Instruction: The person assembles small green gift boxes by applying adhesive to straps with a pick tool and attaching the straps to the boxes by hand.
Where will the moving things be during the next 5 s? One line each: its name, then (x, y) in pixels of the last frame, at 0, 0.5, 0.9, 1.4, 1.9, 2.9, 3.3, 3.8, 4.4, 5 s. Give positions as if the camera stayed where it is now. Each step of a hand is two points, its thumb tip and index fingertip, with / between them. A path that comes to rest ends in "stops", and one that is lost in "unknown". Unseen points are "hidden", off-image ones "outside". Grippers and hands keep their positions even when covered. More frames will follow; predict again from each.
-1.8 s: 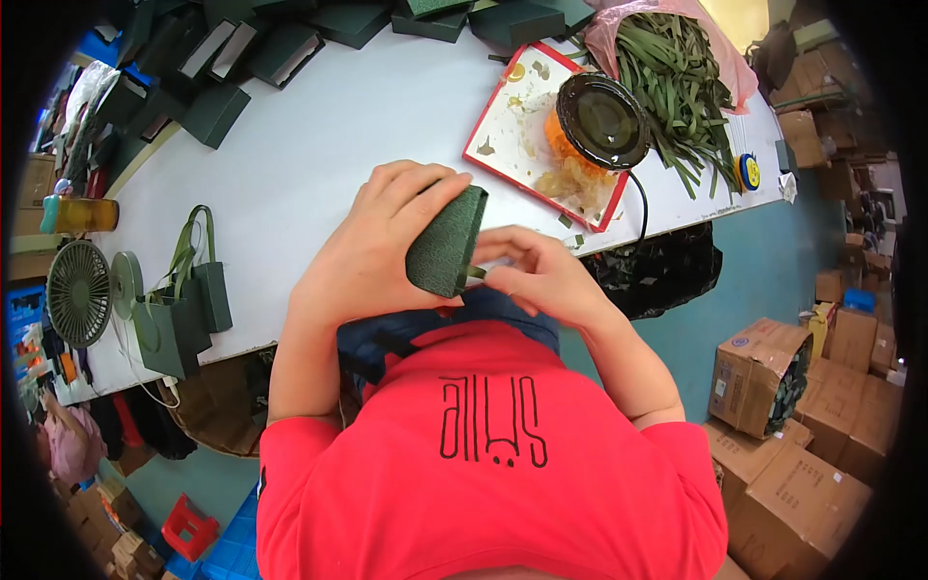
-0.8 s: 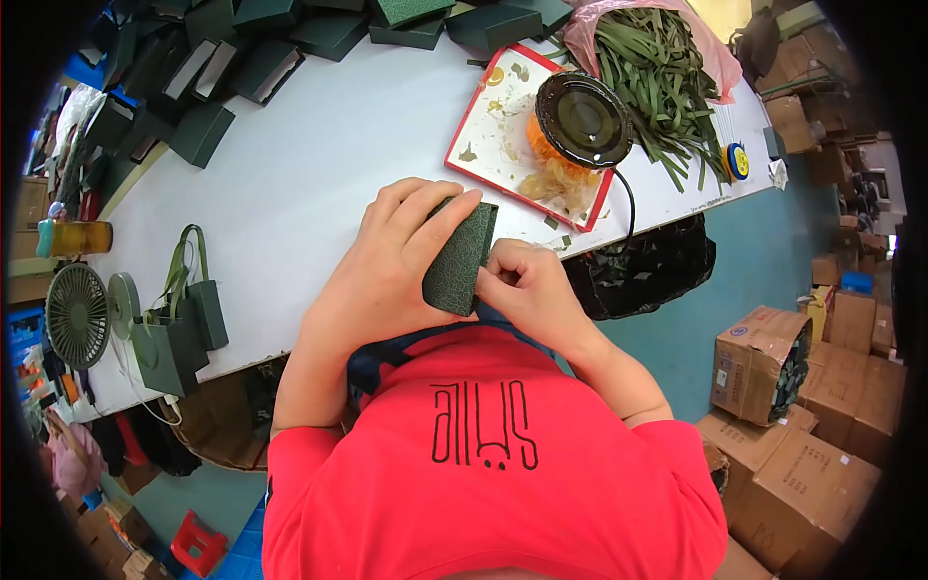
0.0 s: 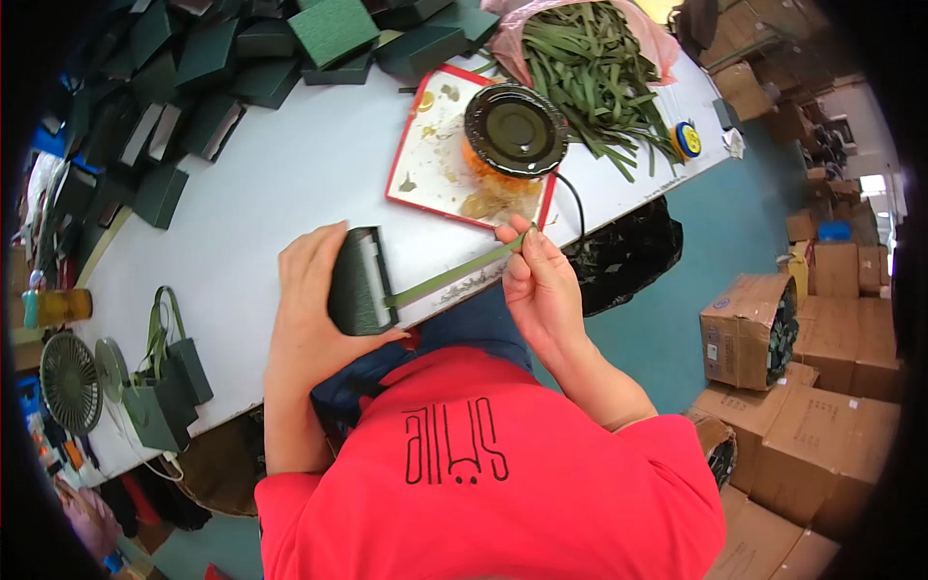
small dark green gift box: (361, 281) (357, 286) (391, 284) (390, 283) (401, 302) (386, 297) (394, 300) (393, 299) (293, 294) (295, 269)
olive green ribbon strap: (458, 273) (462, 271) (472, 262) (474, 264) (450, 334) (466, 273) (444, 270) (462, 273) (314, 192) (309, 250)
left hand: (393, 328)/(346, 228) (383, 335)/(343, 234) (409, 335)/(387, 229) (407, 335)/(383, 228) (425, 357)/(407, 233) (410, 347)/(390, 233) (412, 350)/(399, 239) (412, 348)/(396, 238) (287, 275)/(267, 240) (319, 311)/(305, 271)
right hand: (536, 231)/(512, 220) (562, 212)/(546, 210) (547, 179)/(533, 193) (544, 181)/(534, 197) (449, 270)/(454, 283) (498, 218)/(478, 215) (452, 255)/(458, 250) (498, 221)/(479, 213) (646, 167)/(641, 167) (664, 148)/(661, 149)

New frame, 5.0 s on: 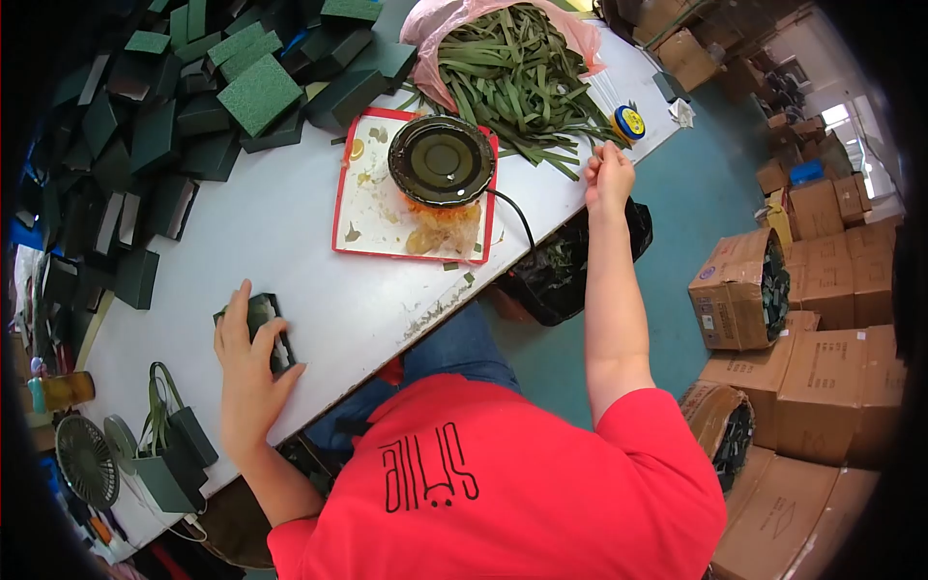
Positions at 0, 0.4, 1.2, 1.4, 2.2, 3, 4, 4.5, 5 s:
small dark green gift box: (264, 332) (272, 336) (326, 363) (409, 408) (385, 387) (292, 333) (340, 352) (346, 355) (336, 346)
olive green ribbon strap: (273, 313) (278, 346) (351, 381) (378, 393) (375, 392) (300, 337) (333, 368) (344, 371) (333, 362)
olive green ribbon strap: hidden hidden (566, 138) (472, 292) (445, 268) (466, 200) (371, 369) (374, 372) (377, 361)
left hand: (293, 366)/(272, 333) (301, 366)/(265, 308) (348, 447)/(315, 294) (365, 467)/(447, 336) (411, 434)/(391, 325) (324, 357)/(277, 285) (367, 391)/(333, 292) (373, 396)/(343, 298) (365, 385)/(329, 292)
right hand: (603, 138)/(601, 140) (568, 113)/(570, 104) (568, 155)/(566, 159) (486, 315)/(490, 309) (444, 272)/(429, 270) (472, 200)/(470, 215) (375, 369)/(390, 375) (374, 374)/(400, 380) (378, 346)/(375, 357)

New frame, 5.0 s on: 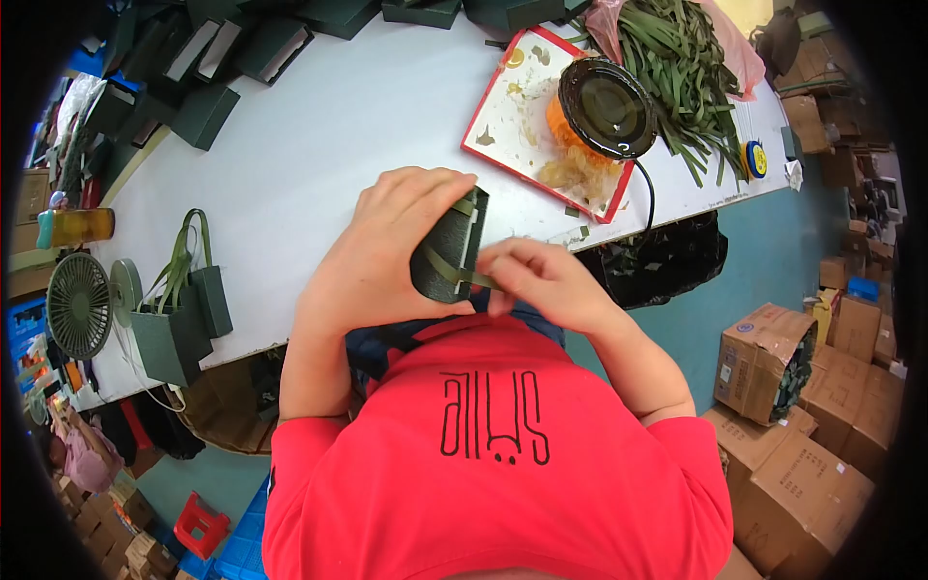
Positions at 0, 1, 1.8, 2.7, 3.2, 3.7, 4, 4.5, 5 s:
small dark green gift box: (450, 248) (402, 236) (447, 246) (491, 246) (480, 243) (487, 267) (485, 269) (487, 286) (469, 261)
olive green ribbon strap: (438, 264) (382, 258) (430, 267) (478, 267) (467, 263) (472, 287) (471, 288) (476, 298) (454, 281)
olive green ribbon strap: (480, 280) (527, 244) (546, 263) (578, 219) (567, 249) (533, 303) (531, 305) (521, 304) (524, 277)
left hand: (459, 302)/(471, 185) (430, 300)/(399, 179) (459, 306)/(459, 185) (497, 310)/(514, 185) (489, 307)/(500, 177) (492, 329)/(518, 194) (488, 332)/(518, 200) (479, 327)/(528, 223) (472, 317)/(494, 195)
right hand: (491, 264)/(476, 274) (643, 214)/(627, 201) (636, 209)/(621, 196) (631, 161)/(620, 169) (620, 193)/(612, 201) (525, 243)/(530, 256) (519, 242)/(531, 256) (508, 249)/(523, 269) (547, 226)/(544, 220)

